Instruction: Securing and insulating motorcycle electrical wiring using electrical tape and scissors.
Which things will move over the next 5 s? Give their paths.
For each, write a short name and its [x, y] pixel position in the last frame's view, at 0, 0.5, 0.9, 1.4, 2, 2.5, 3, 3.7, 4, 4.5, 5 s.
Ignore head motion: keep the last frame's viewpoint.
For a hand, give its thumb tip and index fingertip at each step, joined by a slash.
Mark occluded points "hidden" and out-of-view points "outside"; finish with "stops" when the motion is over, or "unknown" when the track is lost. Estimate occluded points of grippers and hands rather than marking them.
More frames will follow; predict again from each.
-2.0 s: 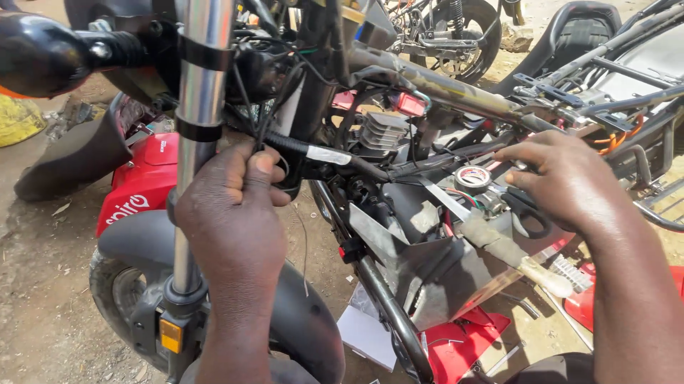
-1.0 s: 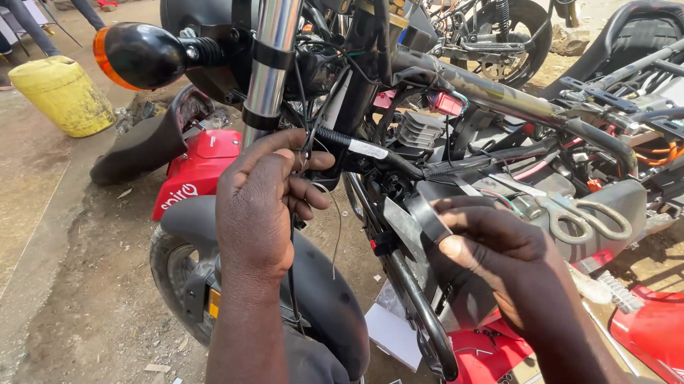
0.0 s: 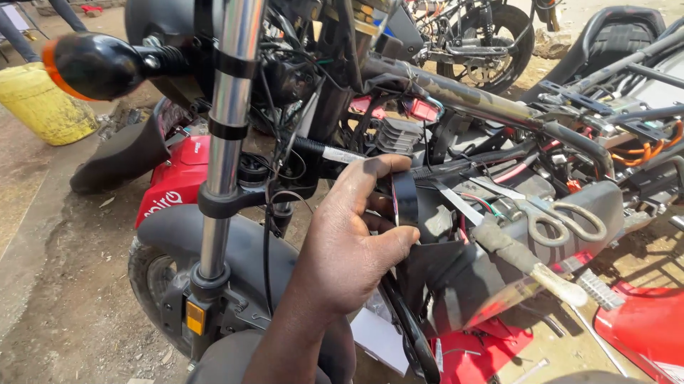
black electrical tape roll: [404, 199] [406, 222] [414, 238] [401, 240] [404, 252] [403, 251] [401, 249] [403, 254] [412, 266] [414, 232] [478, 153]
bundle of thin black wires: [278, 162] [278, 162] [278, 162] [278, 162] [278, 162] [278, 162] [278, 162] [278, 162] [278, 162] [278, 162] [268, 178]
left hand: [404, 231]/[411, 164] [408, 259]/[425, 189] [413, 271]/[428, 199] [393, 274]/[423, 210] [399, 282]/[425, 227] [397, 283]/[424, 228] [399, 279]/[421, 221] [407, 290]/[426, 230] [438, 300]/[437, 238] [438, 260]/[414, 194] [280, 195]/[257, 163]

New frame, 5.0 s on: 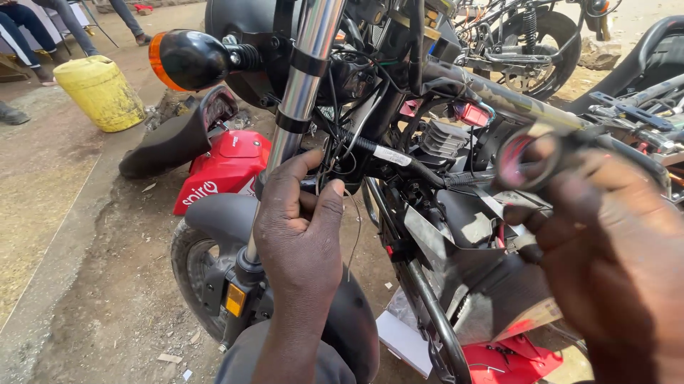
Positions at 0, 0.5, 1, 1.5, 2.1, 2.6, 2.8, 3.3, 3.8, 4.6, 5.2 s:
black electrical tape roll: [529, 160] [498, 132] [411, 177] [349, 173] [351, 171] [342, 172] [348, 173] [344, 172] [351, 182] [344, 182] [338, 179]
bundle of thin black wires: [325, 171] [343, 164] [337, 153] [324, 150] [319, 157] [326, 158] [329, 158] [326, 157] [331, 157] [339, 152] [343, 134]
left hand: [335, 187]/[317, 156] [341, 184]/[335, 154] [336, 169]/[335, 153] [319, 166]/[313, 147] [311, 169]/[311, 157] [313, 169]/[319, 162] [317, 169]/[324, 161] [321, 168]/[317, 155] [325, 165]/[313, 170] [382, 192]/[320, 154] [367, 187]/[321, 151]
right hand: [564, 180]/[547, 157] [530, 129]/[516, 121] [439, 188]/[432, 173] [373, 182]/[355, 176] [360, 176]/[353, 174] [348, 173]/[344, 169] [360, 177]/[350, 162] [359, 176]/[345, 169] [364, 190]/[358, 197] [321, 209]/[364, 136] [337, 145]/[385, 172]

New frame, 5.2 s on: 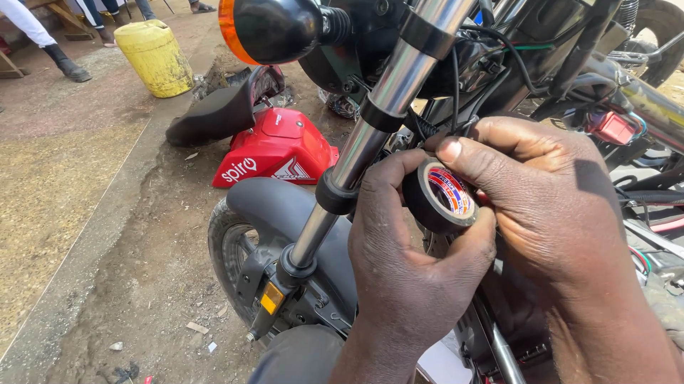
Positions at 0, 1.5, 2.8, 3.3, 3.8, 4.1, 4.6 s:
black electrical tape roll: [441, 194] [414, 163] [458, 176] [496, 161] [495, 162] [506, 175] [450, 178]
bundle of thin black wires: [453, 132] [458, 145] [435, 155] [453, 154] [458, 154] [463, 162] hidden
left hand: [481, 210]/[425, 154] [415, 182]/[406, 165] [421, 168]/[424, 152] [438, 173]/[437, 161] [441, 171]/[444, 164] [443, 176]/[449, 172] [452, 178]/[432, 165]
right hand: [439, 146]/[511, 194] [449, 168]/[461, 141] [464, 201]/[461, 166] [500, 174]/[495, 142] [491, 182]/[495, 161] [498, 199]/[514, 185] [497, 206]/[480, 148]

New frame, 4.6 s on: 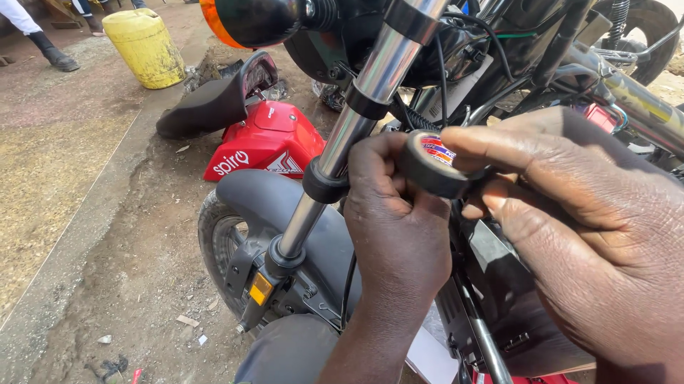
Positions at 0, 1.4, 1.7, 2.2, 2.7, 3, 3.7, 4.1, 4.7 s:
black electrical tape roll: [435, 163] [418, 130] [470, 148] [484, 145] [488, 122] [427, 117] [418, 109] [435, 121] [435, 121]
bundle of thin black wires: hidden [450, 145] [440, 141] [450, 137] [444, 135] [450, 135] [464, 133] [473, 132] [470, 131]
left hand: [439, 166]/[419, 152] [435, 170]/[391, 117] [422, 164]/[410, 127] [437, 145]/[440, 136] [438, 145]/[441, 138] [431, 159]/[432, 180] [450, 138]/[436, 153] [453, 142]/[447, 171] [466, 150]/[458, 160]
right hand: [480, 191]/[464, 132] [459, 174]/[448, 161] [464, 165]/[476, 136] [482, 162]/[484, 141] [499, 135]/[521, 93] [446, 128]/[449, 104] [459, 131]/[439, 89] [501, 145]/[487, 130] [474, 166]/[432, 127]

